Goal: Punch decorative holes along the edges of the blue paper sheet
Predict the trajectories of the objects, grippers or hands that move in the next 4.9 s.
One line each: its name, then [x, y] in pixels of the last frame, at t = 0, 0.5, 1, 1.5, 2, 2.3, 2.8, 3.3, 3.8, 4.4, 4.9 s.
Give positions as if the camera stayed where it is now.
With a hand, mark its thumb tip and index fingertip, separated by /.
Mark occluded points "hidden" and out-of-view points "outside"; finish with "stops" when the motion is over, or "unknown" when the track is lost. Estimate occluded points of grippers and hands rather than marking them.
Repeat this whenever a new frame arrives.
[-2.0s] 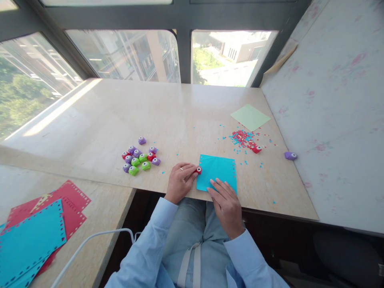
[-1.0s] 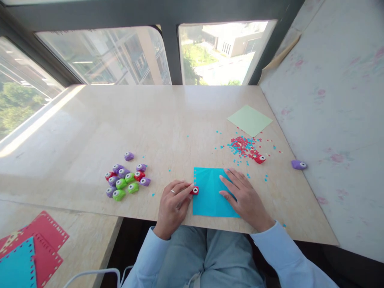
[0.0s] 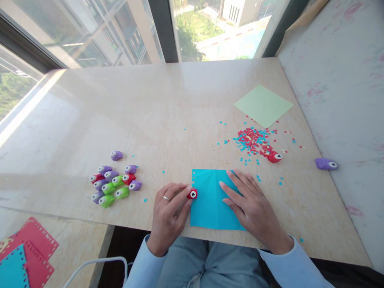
left hand: [188, 200]/[193, 189] [186, 201]/[185, 186] [182, 187]/[168, 203] [195, 192]/[174, 198] [197, 197]/[179, 198] [198, 199]/[180, 198] [199, 198]/[179, 196] [198, 196]/[181, 197] [199, 198]/[179, 193] [198, 200]/[176, 189] [196, 196]/[184, 192]
right hand: [225, 200]/[219, 185] [227, 199]/[223, 181] [233, 196]/[229, 180] [238, 195]/[232, 182] [239, 196]/[233, 184] [240, 196]/[233, 184] [241, 197]/[232, 187] [242, 195]/[233, 187] [242, 195]/[233, 187] [243, 195]/[234, 188] [245, 194]/[236, 186]

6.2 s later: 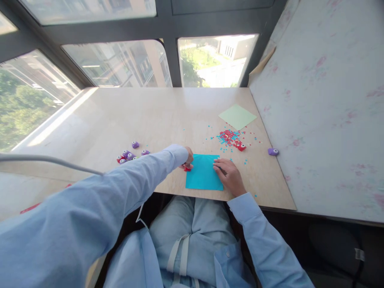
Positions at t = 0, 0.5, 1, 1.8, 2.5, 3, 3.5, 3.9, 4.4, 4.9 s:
blue paper sheet: [204, 172] [204, 172] [204, 172] [206, 173] [208, 172] [205, 170] [201, 166] [201, 149] [178, 149] [197, 163]
red craft punch: [188, 168] [187, 168] [187, 168] [191, 168] [192, 169] [191, 169] [188, 167] [180, 161] [183, 165] [190, 170]
left hand: [192, 169]/[188, 158] [189, 172]/[185, 160] [194, 169]/[180, 160] [191, 172]/[192, 166] [193, 173]/[195, 166] [192, 172]/[194, 163] [190, 170]/[188, 167] [180, 162]/[181, 161] [179, 163]/[183, 162] [191, 173]/[191, 168]
right hand: [214, 167]/[210, 165] [216, 165]/[211, 164] [215, 167]/[210, 165] [216, 166]/[212, 165] [218, 166]/[215, 164] [219, 165]/[216, 163] [224, 163]/[224, 158] [226, 162]/[227, 158] [224, 161]/[226, 158] [223, 164]/[224, 160]

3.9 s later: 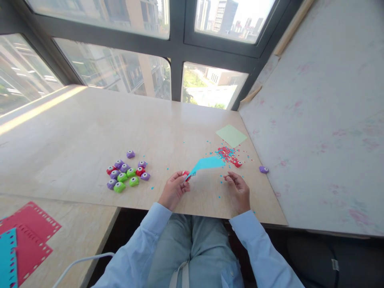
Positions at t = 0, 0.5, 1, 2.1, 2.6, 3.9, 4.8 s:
blue paper sheet: [207, 164] [183, 162] [202, 178] [207, 186] [206, 187] [206, 183] [209, 183]
red craft punch: [186, 175] [189, 180] [196, 185] [196, 186] [196, 187] [196, 189] [194, 186]
left hand: [188, 176]/[186, 175] [187, 178]/[188, 176] [198, 188]/[196, 183] [198, 190]/[196, 183] [198, 191]/[197, 184] [199, 192]/[198, 185] [193, 190]/[194, 179]
right hand: [228, 177]/[228, 173] [226, 177]/[227, 174] [225, 179]/[225, 176] [200, 194]/[213, 172] [201, 193]/[215, 172] [201, 188]/[201, 189] [221, 186]/[229, 175]

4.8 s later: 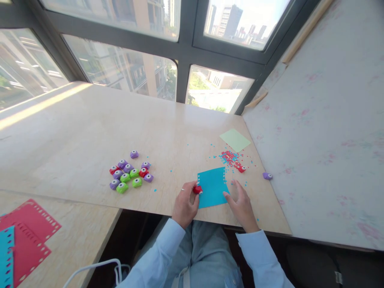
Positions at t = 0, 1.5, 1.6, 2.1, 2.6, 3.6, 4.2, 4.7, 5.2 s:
blue paper sheet: [213, 187] [220, 185] [222, 186] [218, 177] [225, 174] [218, 176] [212, 180] [214, 183] [213, 190]
red craft punch: [197, 190] [206, 187] [210, 189] [209, 186] [213, 182] [199, 183] [196, 186] [196, 183] [198, 186]
left hand: [197, 194]/[198, 183] [195, 194]/[192, 178] [195, 194]/[191, 177] [195, 195]/[192, 178] [196, 194]/[195, 181] [197, 185]/[199, 179] [196, 181]/[198, 186] [196, 178]/[196, 184] [203, 184]/[200, 183]
right hand: [225, 191]/[233, 180] [231, 182]/[229, 180] [230, 180]/[228, 178] [226, 176]/[223, 169] [229, 174]/[226, 169] [231, 173]/[232, 166] [228, 181]/[229, 175] [229, 182]/[232, 178] [225, 188]/[227, 184]

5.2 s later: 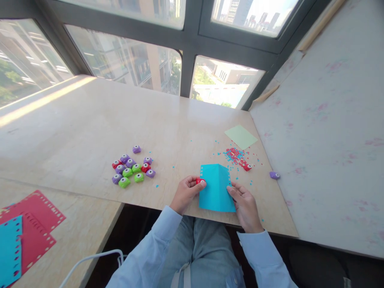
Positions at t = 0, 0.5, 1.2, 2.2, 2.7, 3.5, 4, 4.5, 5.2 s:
blue paper sheet: [216, 188] [217, 185] [212, 173] [246, 183] [234, 190] [219, 180] [219, 177] [216, 173] [214, 171]
red craft punch: [200, 183] [198, 182] [204, 190] [217, 189] [212, 190] [209, 189] [206, 187] stops
left hand: [206, 181]/[203, 181] [204, 183]/[200, 177] [212, 192]/[202, 185] [208, 193]/[207, 183] [213, 195]/[212, 186] [209, 192]/[207, 185] [207, 190]/[204, 183] [206, 189]/[205, 187] [207, 189]/[202, 187]
right hand: [229, 186]/[231, 182] [233, 185]/[236, 182] [206, 197]/[209, 185] [219, 196]/[222, 185] unknown

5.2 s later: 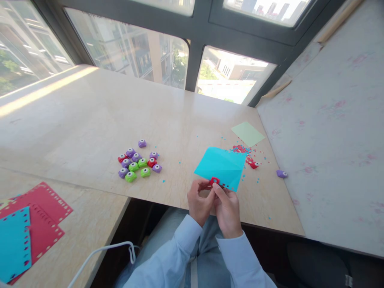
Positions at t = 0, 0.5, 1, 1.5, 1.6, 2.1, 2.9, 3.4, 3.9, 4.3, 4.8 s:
blue paper sheet: [222, 167] [220, 167] [229, 164] [218, 171] [218, 170] [217, 166] [221, 170] [212, 163] [222, 160] [210, 166] [222, 161]
red craft punch: [215, 182] [214, 184] [217, 183] [222, 187] [222, 187] [221, 184] [216, 183] [219, 183] stops
left hand: [214, 186]/[209, 184] [213, 190]/[213, 187] [214, 191]/[210, 180] [212, 190]/[207, 174] [213, 191]/[208, 174] [212, 191]/[201, 171] [207, 192]/[203, 172] [211, 190]/[212, 175] [210, 192]/[208, 173] [212, 191]/[214, 178] [215, 193]/[217, 176]
right hand: [214, 184]/[214, 181] [217, 187]/[213, 185] [223, 185]/[215, 183] [223, 191]/[226, 192] [220, 191]/[227, 187] [219, 188]/[225, 178] [220, 188]/[226, 177] [217, 184]/[216, 178] [221, 184]/[220, 184] [220, 185]/[219, 179] [223, 183]/[220, 185]

